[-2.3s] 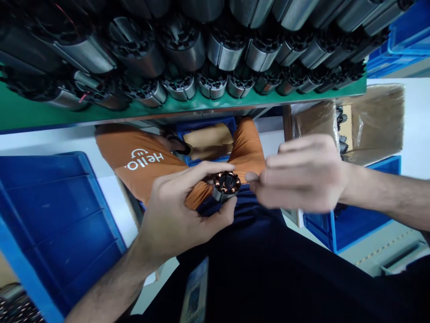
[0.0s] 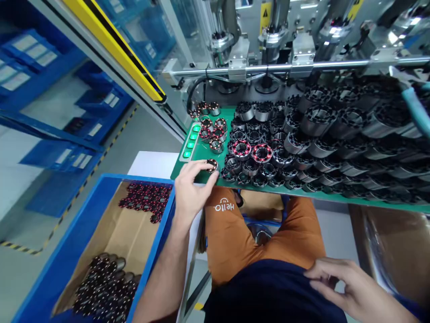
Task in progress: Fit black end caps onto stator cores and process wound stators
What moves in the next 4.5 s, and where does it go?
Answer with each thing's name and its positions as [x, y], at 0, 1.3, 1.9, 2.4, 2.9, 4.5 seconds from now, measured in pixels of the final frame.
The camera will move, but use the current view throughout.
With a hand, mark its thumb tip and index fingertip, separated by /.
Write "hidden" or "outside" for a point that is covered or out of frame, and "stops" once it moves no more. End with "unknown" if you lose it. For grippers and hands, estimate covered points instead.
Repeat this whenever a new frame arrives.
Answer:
small copper-wound stator: [216, 145] [298, 221] [300, 223] [300, 232] [301, 232] [280, 240]
left hand: [212, 171]/[211, 170] [286, 236]/[291, 237] [291, 227]/[290, 219] [282, 224]/[281, 225] [291, 238]/[287, 235] [298, 254]/[290, 228]
right hand: [307, 283]/[308, 291] [304, 234]/[294, 205] [295, 244]/[303, 212] [302, 245]/[297, 219] [304, 246]/[299, 219] [315, 232]/[315, 224]

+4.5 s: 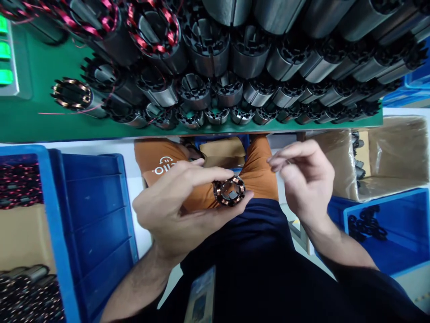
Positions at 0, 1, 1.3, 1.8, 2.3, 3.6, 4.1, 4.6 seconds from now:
small copper-wound stator: [229, 189] [235, 191] [233, 195] [244, 195] [254, 199] [238, 204] [225, 213] [84, 123]
left hand: [249, 199]/[236, 174] [253, 190]/[242, 180] [247, 189]/[245, 181] [251, 202]/[254, 194] [256, 204]/[266, 203] [240, 209]/[244, 196] [223, 211]/[220, 206] [98, 125]/[94, 127]
right hand: [268, 171]/[268, 161] [238, 188]/[242, 182] [241, 196]/[247, 191] [260, 199]/[259, 200] [261, 214]/[267, 213] [254, 211]/[286, 212] [264, 227]/[281, 211] [260, 205]/[258, 200]

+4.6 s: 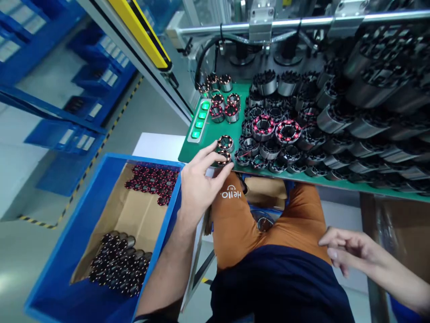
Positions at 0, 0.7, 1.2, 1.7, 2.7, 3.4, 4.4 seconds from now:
small copper-wound stator: [222, 159] [224, 146] stops
small red-wound stator: [217, 114] [215, 110] [268, 191] [311, 214] [321, 216] [317, 218] [295, 218]
left hand: [229, 161]/[226, 162] [218, 121]/[214, 111] [268, 200]/[249, 158] unknown
right hand: [324, 254]/[319, 248] [312, 259]/[305, 250] [314, 222]/[299, 215] [313, 217]/[301, 196] [320, 230]/[315, 195] [313, 235]/[311, 193] [308, 227]/[310, 225]

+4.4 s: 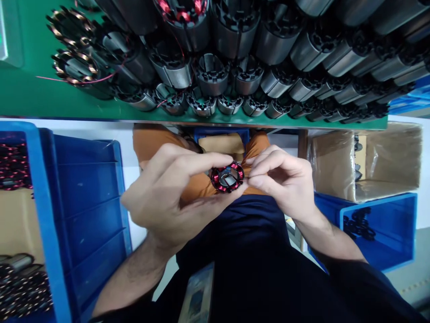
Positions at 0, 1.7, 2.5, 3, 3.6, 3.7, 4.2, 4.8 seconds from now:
small red-wound stator: [227, 177] [248, 204] [245, 190] [254, 194] [255, 196] [249, 195] [241, 196] [9, 38]
left hand: [246, 179]/[227, 159] [259, 209]/[259, 200] [249, 196]/[255, 185] [255, 199]/[262, 184] [255, 201]/[266, 187] [251, 197]/[263, 189] [240, 200]/[243, 185] [28, 53]/[27, 53]
right hand: [242, 184]/[247, 179] [264, 209]/[268, 207] [268, 198]/[292, 199] unknown

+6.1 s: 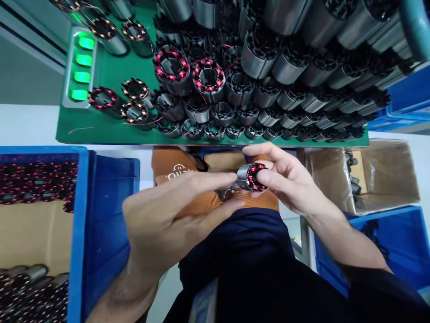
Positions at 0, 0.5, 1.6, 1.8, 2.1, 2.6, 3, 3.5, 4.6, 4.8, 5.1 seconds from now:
small red-wound stator: [253, 177] [257, 173] [260, 184] [251, 184] [246, 191] [236, 184] [235, 185] [245, 192] [253, 208] [257, 194] [254, 200]
left hand: [240, 200]/[242, 177] [222, 180]/[222, 175] [232, 172]/[228, 179] [249, 202]/[225, 185] [251, 203]/[252, 172] [250, 185]/[240, 170] [258, 186]/[245, 176] [253, 186]/[251, 178] [265, 220]/[267, 203] [256, 204]/[268, 203] [257, 207]/[265, 192]
right hand: [250, 181]/[240, 154] [254, 189]/[252, 156] [258, 198]/[253, 156] [250, 201]/[247, 156] [247, 201]/[247, 176] [250, 193]/[255, 183] [248, 186]/[253, 177] [249, 187]/[250, 184] [274, 221]/[277, 206] [274, 211]/[271, 211] [262, 212]/[287, 217]

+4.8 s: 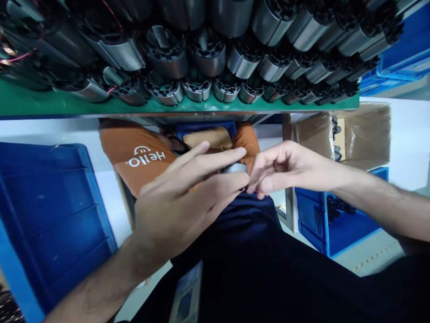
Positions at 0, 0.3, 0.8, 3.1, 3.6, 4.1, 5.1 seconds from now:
small red-wound stator: [236, 175] [233, 182] hidden outside outside stops
left hand: [235, 187]/[249, 184] [236, 190]/[246, 171] unknown
right hand: [256, 194]/[254, 192] [241, 197]/[272, 199] [251, 188]/[263, 193] [256, 188]/[258, 189] [261, 189]/[258, 190] [239, 198]/[246, 191] [219, 157]/[224, 142]

